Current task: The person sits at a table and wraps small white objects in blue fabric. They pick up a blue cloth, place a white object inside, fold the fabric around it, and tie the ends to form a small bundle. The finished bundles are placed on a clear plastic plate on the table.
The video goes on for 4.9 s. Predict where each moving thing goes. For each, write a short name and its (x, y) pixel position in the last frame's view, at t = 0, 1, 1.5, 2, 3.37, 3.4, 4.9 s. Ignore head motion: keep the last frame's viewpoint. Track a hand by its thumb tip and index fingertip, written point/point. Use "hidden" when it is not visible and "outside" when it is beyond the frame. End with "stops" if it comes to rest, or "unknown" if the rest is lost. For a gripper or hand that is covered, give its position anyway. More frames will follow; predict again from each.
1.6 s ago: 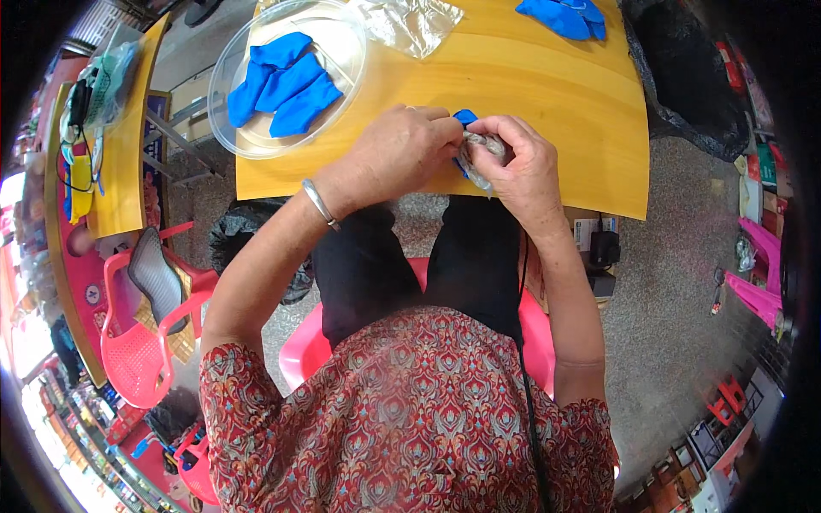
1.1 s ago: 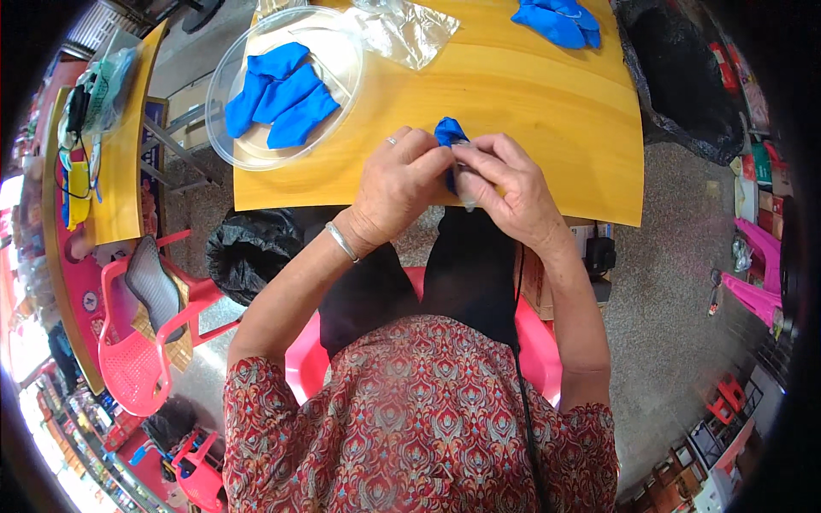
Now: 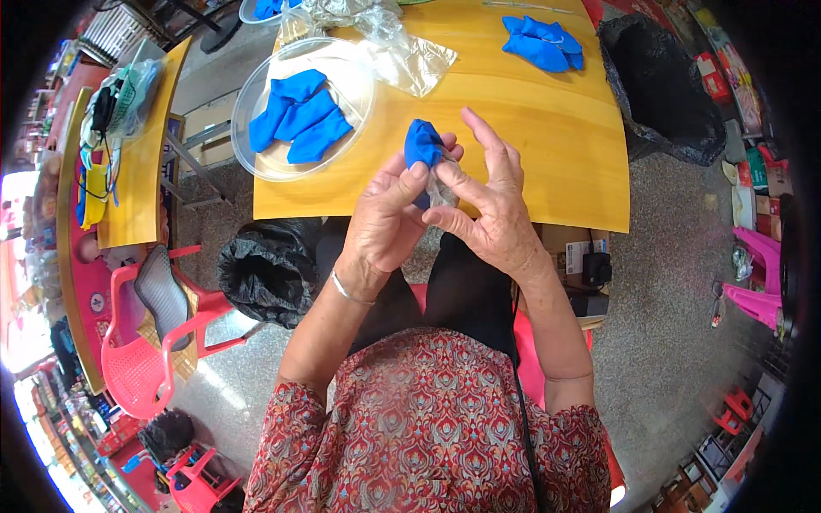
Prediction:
blue fabric pouch: (422, 149) (420, 194) (436, 209) (426, 205) (417, 232) (419, 233) (425, 173)
small plastic packet of whitish filling: (440, 187) hidden hidden (448, 246) (438, 246) (439, 247) (435, 194)
left hand: (422, 162)/(437, 139) (456, 226)/(440, 161) (463, 232)/(455, 177) (430, 218)/(430, 174) (397, 191)/(442, 199) (400, 193)/(444, 202) (407, 203)/(405, 192)
right hand: (425, 219)/(434, 164) (449, 229)/(434, 192) (476, 228)/(455, 186) (445, 211)/(443, 197) (446, 265)/(425, 232) (445, 265)/(425, 234) (441, 202)/(432, 183)

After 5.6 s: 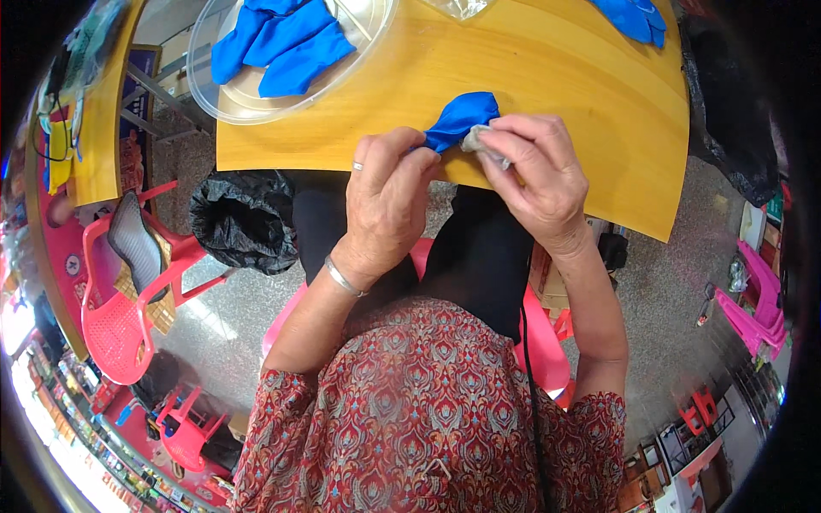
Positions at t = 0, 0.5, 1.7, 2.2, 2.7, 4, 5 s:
blue fabric pouch: (460, 119) (462, 99) (443, 91) (427, 100) (459, 107) (395, 227) (413, 236)
small plastic packet of whitish filling: (484, 144) (476, 129) (463, 122) (452, 121) (493, 138) (440, 286) (466, 264)
left hand: (428, 164)/(435, 153) (438, 133)/(436, 119) (425, 128)/(418, 121) (430, 139)/(424, 130) (439, 155)/(404, 62) (377, 263)/(423, 188) (396, 235)/(387, 207)
right hand: (489, 153)/(487, 135) (482, 140)/(481, 117) (468, 144)/(452, 123) (454, 124)/(441, 103) (476, 96)/(461, 94) (432, 280)/(428, 277) (456, 258)/(453, 261)

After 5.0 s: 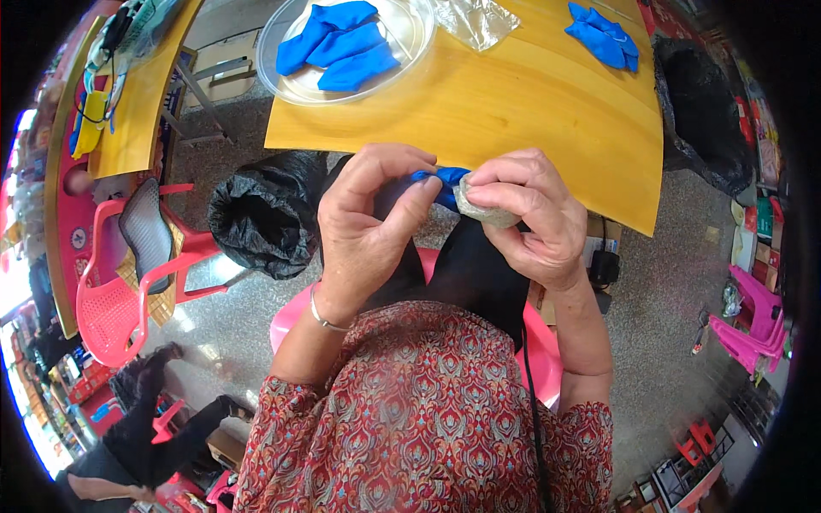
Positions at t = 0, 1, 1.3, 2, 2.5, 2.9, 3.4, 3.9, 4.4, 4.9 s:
blue fabric pouch: (444, 183) (431, 165) (429, 169) (421, 155) (437, 158) (427, 156) (422, 153) (420, 157) (426, 156) (431, 156)
small plastic packet of whitish filling: (485, 206) (476, 190) (471, 193) (449, 183) (460, 173) (454, 169) (456, 172) (464, 177) (468, 169) (477, 169)
left hand: (430, 184)/(426, 161) (426, 182)/(430, 154) (410, 174)/(413, 152) (413, 165)/(415, 138) (447, 197)/(430, 152) (438, 193)/(422, 148) (401, 166)/(404, 154) (400, 165)/(407, 155) (399, 158)/(411, 152) (436, 170)/(420, 153)
right hand: (475, 210)/(477, 194) (456, 205)/(467, 172) (459, 200)/(464, 176) (451, 209)/(445, 166) (466, 185)/(457, 153) (454, 179)/(451, 153) (439, 173)/(438, 157) (440, 175)/(450, 164) (446, 168)/(455, 143) (454, 169)/(457, 146)

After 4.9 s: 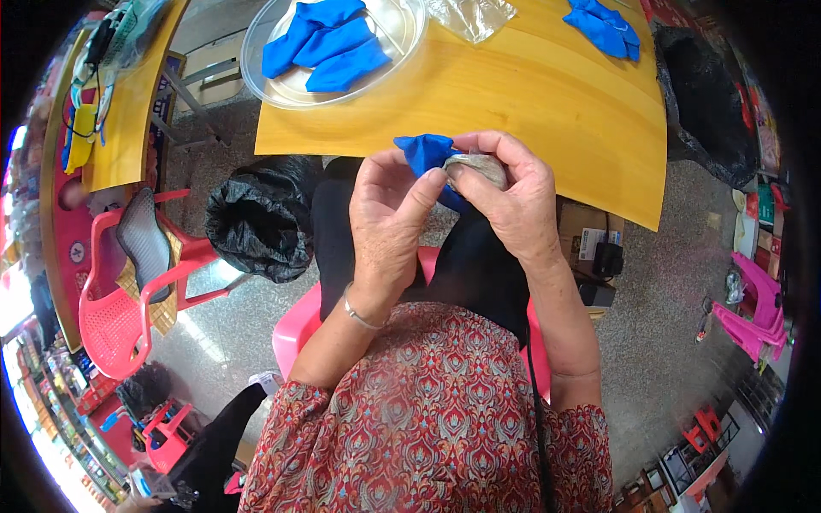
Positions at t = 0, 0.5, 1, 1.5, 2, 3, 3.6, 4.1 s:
blue fabric pouch: (428, 158) (441, 145) (443, 143) (437, 136) (420, 156) (438, 177) (458, 177) (457, 171)
small plastic packet of whitish filling: (477, 169) (481, 165) (482, 168) (481, 153) (460, 188) (467, 201) (469, 199) (450, 198)
left hand: (435, 173)/(417, 155) (440, 172)/(430, 166) (443, 179)/(434, 172) (429, 149)/(436, 130) (416, 169)/(438, 161) (442, 199)/(453, 188) (458, 213)/(451, 178) (441, 205)/(432, 170)
right hand: (454, 171)/(456, 146) (459, 162)/(466, 139) (462, 161)/(472, 136) (453, 151)/(468, 137) (454, 211)/(447, 171) (469, 215)/(459, 170) (462, 205)/(468, 182) (475, 185)/(465, 190)

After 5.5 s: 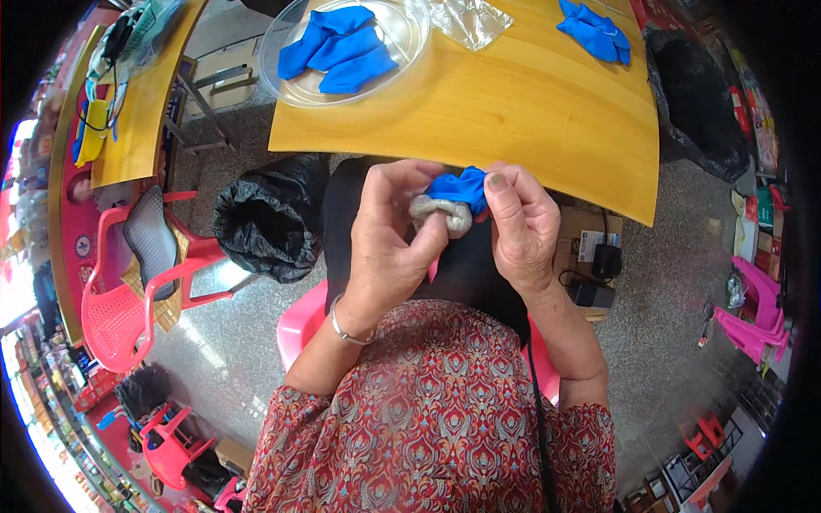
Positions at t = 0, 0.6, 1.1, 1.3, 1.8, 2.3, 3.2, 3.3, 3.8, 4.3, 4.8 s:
blue fabric pouch: (458, 189) (462, 173) (431, 165) (436, 165) (435, 165) (468, 142) (472, 117) (469, 115) (464, 108) (452, 104) (433, 106)
small plastic packet of whitish filling: (441, 213) (436, 199) (426, 192) (430, 193) (421, 196) (435, 164) (440, 136) (439, 131) (442, 136) (466, 147) (460, 130)
left hand: (437, 217)/(433, 170) (433, 191)/(423, 171) (420, 191)/(417, 158) (426, 200)/(427, 166) (437, 184)/(422, 164) (451, 158)/(433, 136) (458, 124)/(445, 109) (461, 122)/(446, 101) (455, 126)/(442, 103) (450, 111)/(459, 100) (419, 110)/(439, 104)
right hand: (490, 180)/(476, 196) (477, 181)/(474, 183) (444, 186)/(450, 177) (442, 183)/(451, 175) (455, 179)/(461, 172) (474, 163)/(484, 159) (488, 132)/(498, 136) (485, 133)/(495, 134) (476, 125)/(474, 112) (467, 113)/(481, 102) (451, 151)/(455, 119)

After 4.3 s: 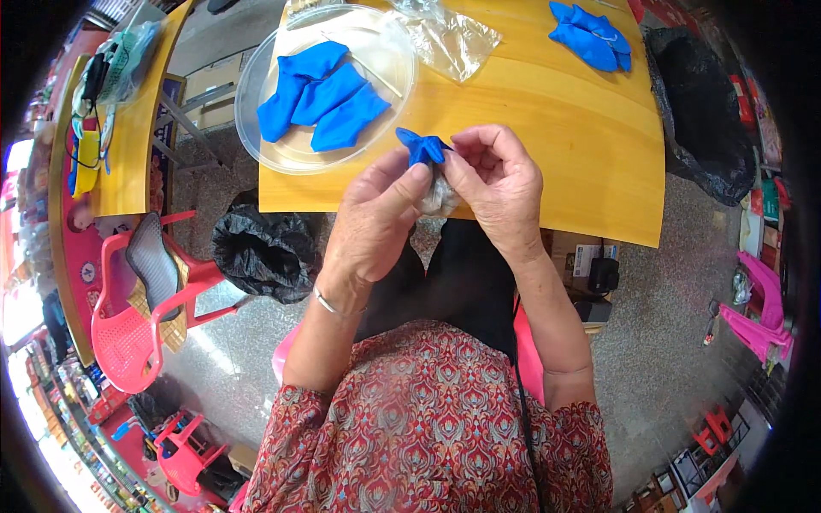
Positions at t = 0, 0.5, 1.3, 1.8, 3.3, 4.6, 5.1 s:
blue fabric pouch: (423, 147) (402, 153) (401, 164) (410, 176) (459, 177) (419, 184) (407, 201)
small plastic packet of whitish filling: (439, 195) (432, 179) (431, 196) (431, 198) (475, 204) (420, 202) (423, 201)
left hand: (417, 161)/(431, 142) (387, 159)/(410, 146) (386, 167)/(395, 146) (390, 167)/(396, 152) (439, 205)/(445, 184) (402, 191)/(400, 190) (396, 189)/(396, 188)
right hand: (440, 156)/(457, 140) (423, 200)/(424, 170) (430, 203)/(424, 175) (435, 199)/(427, 176) (463, 185)/(469, 165) (445, 212)/(424, 197) (436, 215)/(434, 191)

